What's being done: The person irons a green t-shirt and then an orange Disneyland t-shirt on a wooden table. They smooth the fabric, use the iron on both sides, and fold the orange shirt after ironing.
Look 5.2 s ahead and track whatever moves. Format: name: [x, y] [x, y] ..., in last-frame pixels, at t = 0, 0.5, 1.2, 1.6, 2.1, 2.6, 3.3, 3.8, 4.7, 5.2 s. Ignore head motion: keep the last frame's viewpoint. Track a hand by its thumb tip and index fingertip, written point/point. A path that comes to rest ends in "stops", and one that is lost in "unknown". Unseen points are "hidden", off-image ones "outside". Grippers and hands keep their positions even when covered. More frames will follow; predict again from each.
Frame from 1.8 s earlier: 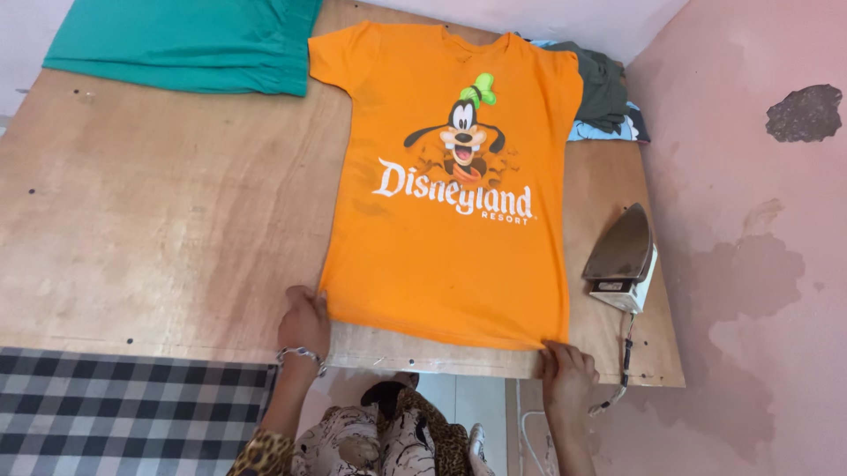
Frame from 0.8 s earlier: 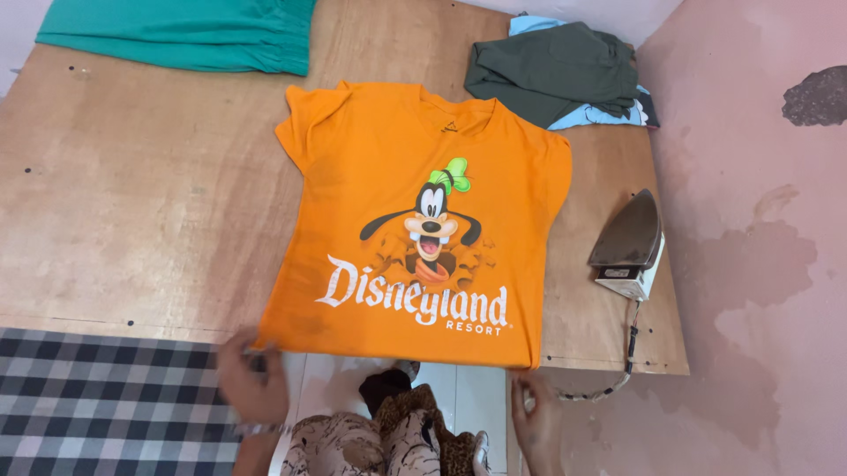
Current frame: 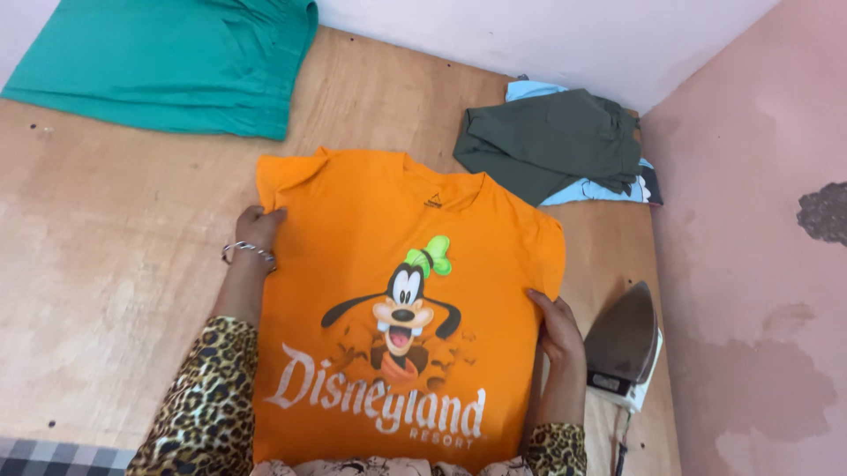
white clothes iron: [623, 349] [623, 349] [623, 349] [626, 362] [487, 440] [512, 380] [509, 310] [520, 256] [476, 340] [451, 303]
left hand: [287, 210]/[282, 212] [218, 182]/[189, 169] [376, 325]/[371, 302] [457, 405]/[455, 355] [426, 415]/[430, 369] [433, 420]/[427, 372] [438, 434]/[444, 391] [435, 430]/[443, 388] [398, 406]/[387, 361] [364, 391]/[350, 344]
right hand: [535, 290]/[526, 285] [602, 277]/[621, 265] [662, 394]/[661, 385] [639, 370]/[642, 361] [499, 418]/[496, 412] [525, 352]/[531, 361] [512, 272]/[525, 290] [524, 218]/[525, 243] [488, 305]/[487, 315] [469, 257]/[467, 285]

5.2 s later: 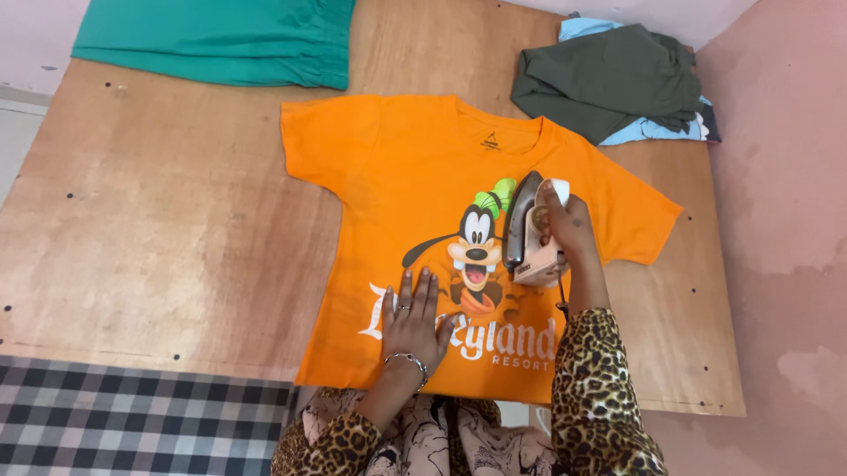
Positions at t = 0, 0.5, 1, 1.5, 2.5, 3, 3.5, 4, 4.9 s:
white clothes iron: [535, 231] [482, 267] [454, 310] [419, 235] [419, 255] [412, 217] [410, 179] [398, 166] [346, 129]
left hand: [450, 317]/[432, 277] [407, 309]/[389, 274] [374, 324]/[349, 290] [359, 329]/[337, 296] [333, 347]/[317, 312] [326, 227]/[295, 209] [351, 179]/[321, 156] [316, 140]/[299, 109] [304, 136]/[291, 107]
right hand: [547, 188]/[542, 216] [483, 233]/[494, 251] [443, 290]/[450, 274] [403, 201]/[421, 214] [402, 222]/[424, 234] [391, 180]/[412, 188] [394, 141]/[415, 157] [385, 124]/[405, 142] [320, 77]/[337, 101]

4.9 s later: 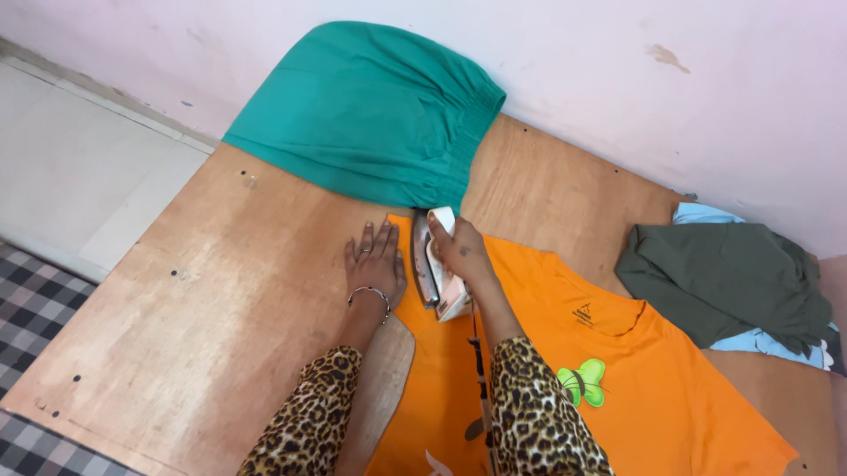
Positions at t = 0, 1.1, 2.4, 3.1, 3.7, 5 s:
white clothes iron: [439, 264] [400, 253] [525, 310] [643, 449] [657, 432] [700, 409]
left hand: [397, 256]/[393, 226] [360, 234]/[361, 211] [492, 312]/[484, 275] [488, 306]/[482, 271] [484, 305]/[478, 270] [741, 408]/[716, 376]
right hand: [431, 218]/[439, 237] [388, 212]/[392, 230] [531, 270]/[537, 288] [666, 406]/[657, 420] [689, 387]/[671, 406] outside/[790, 458]

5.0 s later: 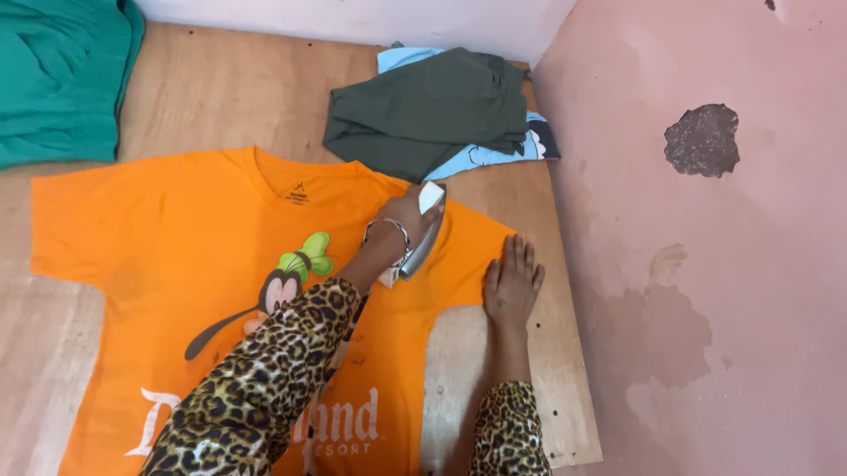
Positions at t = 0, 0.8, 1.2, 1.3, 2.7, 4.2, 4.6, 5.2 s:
white clothes iron: [417, 235] [480, 264] [513, 255] [514, 254] [414, 238] [219, 303] [221, 369] [427, 448]
left hand: [438, 218]/[425, 202] [496, 265]/[492, 249] [536, 245]/[516, 239] [535, 239]/[524, 223] [441, 220]/[421, 213] [241, 258]/[220, 260] [260, 308]/[256, 307] [490, 389]/[486, 362]
right hand: [495, 264]/[511, 240] [508, 301]/[511, 289] [525, 303]/[535, 303] [535, 298]/[542, 301] [492, 259]/[515, 239] [377, 290]/[408, 256] [383, 290]/[411, 259] [480, 432]/[493, 403]

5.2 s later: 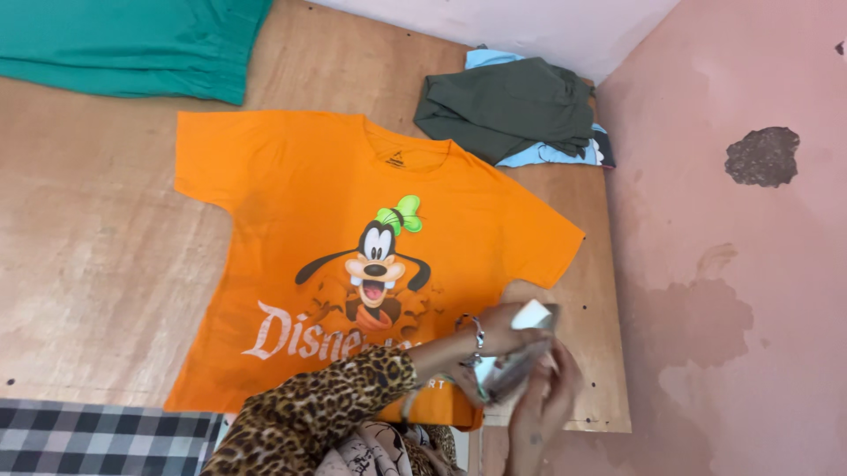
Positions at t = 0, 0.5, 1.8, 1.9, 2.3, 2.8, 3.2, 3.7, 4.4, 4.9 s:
orange Disneyland t-shirt: [372, 284] [372, 284] [368, 279] [371, 283] [394, 271] [402, 278] [415, 257] [391, 207] [436, 138] [358, 158]
white clothes iron: [513, 352] [593, 343] [591, 322] stops
left hand: [544, 334]/[538, 315] [594, 322]/[592, 328] [308, 351]/[319, 316] [313, 358]/[320, 317] [337, 391]/[348, 362] [335, 433]/[334, 395] [281, 370]/[290, 351] [189, 124]/[193, 89] outside [174, 296]/[157, 297]
right hand: [543, 359]/[553, 340] [500, 384]/[506, 377] [287, 371]/[297, 337] [322, 350]/[328, 325] [357, 333]/[402, 304] [370, 340]/[387, 319] [523, 327]/[523, 301] [504, 169]/[483, 161] [455, 285]/[446, 254] [415, 332]/[411, 319]

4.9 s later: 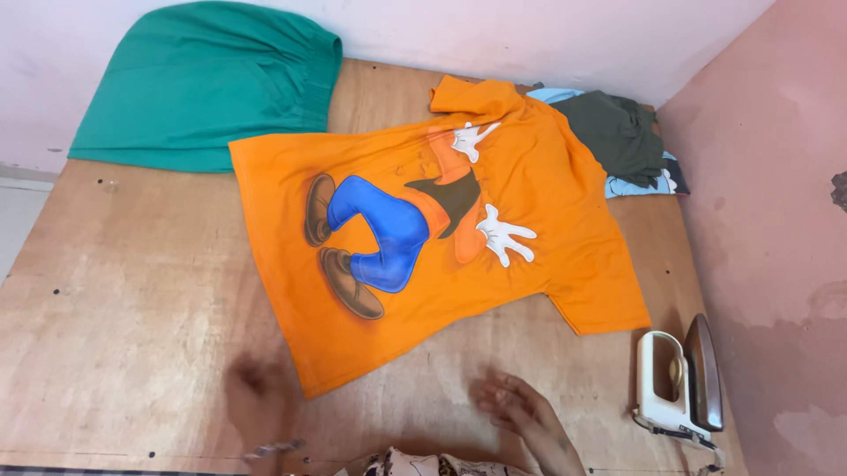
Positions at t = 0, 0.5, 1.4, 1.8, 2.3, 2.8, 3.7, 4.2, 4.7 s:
orange Disneyland t-shirt: [437, 218] [432, 217] [438, 250] [432, 266] [424, 253] [428, 244] [446, 285] [446, 286] [435, 281]
left hand: [269, 359]/[252, 360] [340, 345]/[303, 338] [252, 391]/[253, 368] [225, 387]/[231, 360] [258, 314]/[226, 309] [250, 311]/[245, 310] [270, 442]/[277, 424] [263, 427]/[258, 420] [278, 233]/[249, 224]
right hand: [504, 396]/[494, 379] [569, 304]/[530, 308] [695, 368]/[681, 347] [690, 363]/[694, 353] [602, 298]/[617, 291] [638, 262]/[632, 266] [667, 323]/[665, 322] [652, 309]/[652, 304] [553, 170]/[560, 167]

